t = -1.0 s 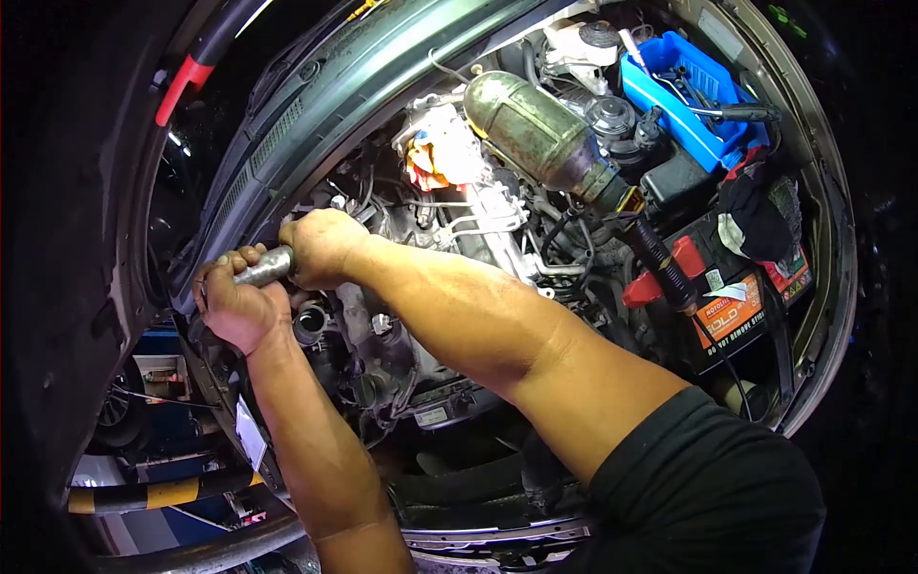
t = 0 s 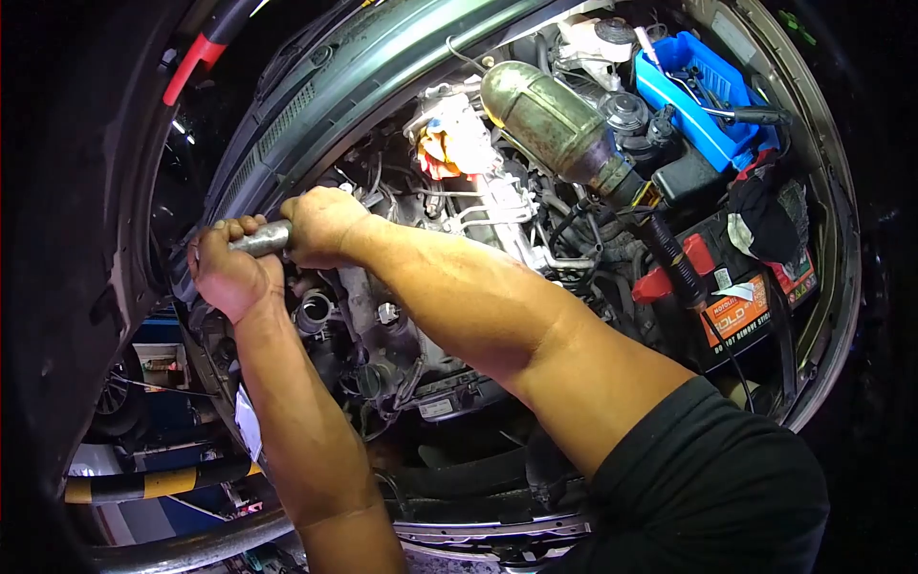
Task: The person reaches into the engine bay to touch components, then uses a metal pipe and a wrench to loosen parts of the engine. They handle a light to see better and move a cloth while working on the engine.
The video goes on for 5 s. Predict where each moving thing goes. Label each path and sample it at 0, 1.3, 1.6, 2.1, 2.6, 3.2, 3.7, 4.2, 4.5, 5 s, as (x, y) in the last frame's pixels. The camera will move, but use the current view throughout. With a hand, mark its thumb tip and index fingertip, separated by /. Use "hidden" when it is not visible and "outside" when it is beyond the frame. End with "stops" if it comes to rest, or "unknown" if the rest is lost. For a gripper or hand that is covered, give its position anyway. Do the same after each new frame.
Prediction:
metal pipe: (261, 240) outside outside outside hidden (858, 400) (875, 248) (881, 248) (880, 248) (865, 273)
silver combination wrench: hidden (403, 162) (865, 256) (844, 367) (832, 357) (857, 300) (845, 164) (846, 161) (845, 162) (819, 175)
caged work light with black handle: (588, 155) (588, 155) (588, 155) (588, 155) (588, 155) (588, 155) (571, 171) (481, 393) (603, 419) (649, 340)
left hand: (224, 226)/(222, 232) outside outside unknown
right hand: (302, 246)/(296, 233) (397, 210)/(397, 193) (877, 273)/(839, 227) (857, 385)/(837, 392) (827, 430)/(827, 398) (833, 373)/(852, 350) (848, 254)/(852, 219) (856, 254)/(854, 220) (852, 253)/(854, 224) (839, 265)/(838, 230)

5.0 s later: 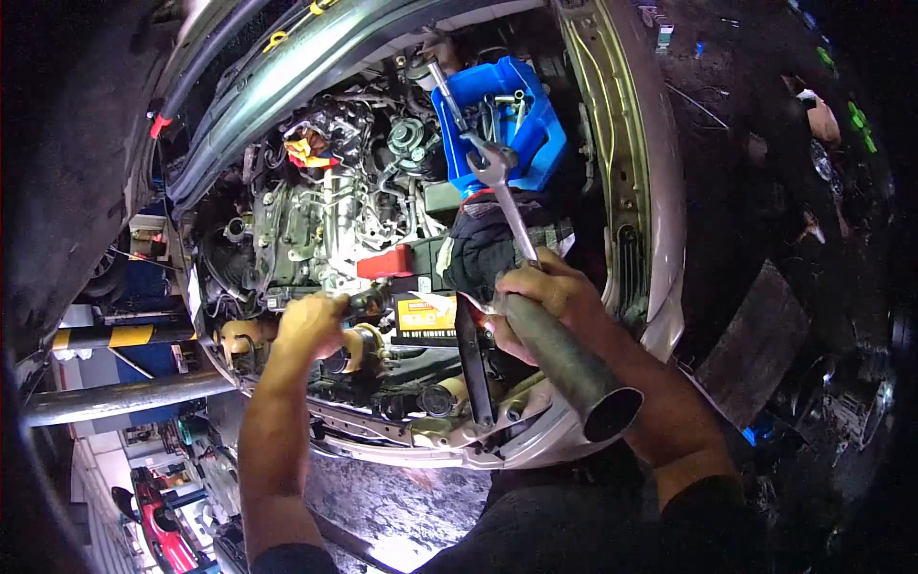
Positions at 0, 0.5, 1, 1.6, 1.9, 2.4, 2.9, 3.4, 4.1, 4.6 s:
metal pipe: (564, 362) (490, 375) (450, 396) (443, 397) (434, 391) (416, 384) (473, 308) (463, 322) (307, 421) (311, 409)
silver combination wrench: (516, 227) (482, 256) (460, 296) (459, 314) (457, 323) (421, 285) (509, 198) (525, 195) (494, 258) (494, 276)
left hand: (335, 327)/(341, 311) (385, 321)/(384, 304) (396, 322)/(402, 316) (394, 326)/(404, 318) (331, 301)/(324, 285) (400, 446)/(382, 401) (484, 388)/(453, 364) (475, 405)/(444, 379) (323, 406)/(319, 403) (316, 402)/(324, 400)
right hand: (497, 325)/(507, 292) (501, 348)/(509, 315) (501, 378)/(510, 342) (502, 392)/(509, 356) (498, 400)/(509, 365) (494, 327)/(491, 308) (547, 269)/(511, 223) (553, 259)/(523, 212) (537, 294)/(499, 241) (545, 315)/(514, 267)

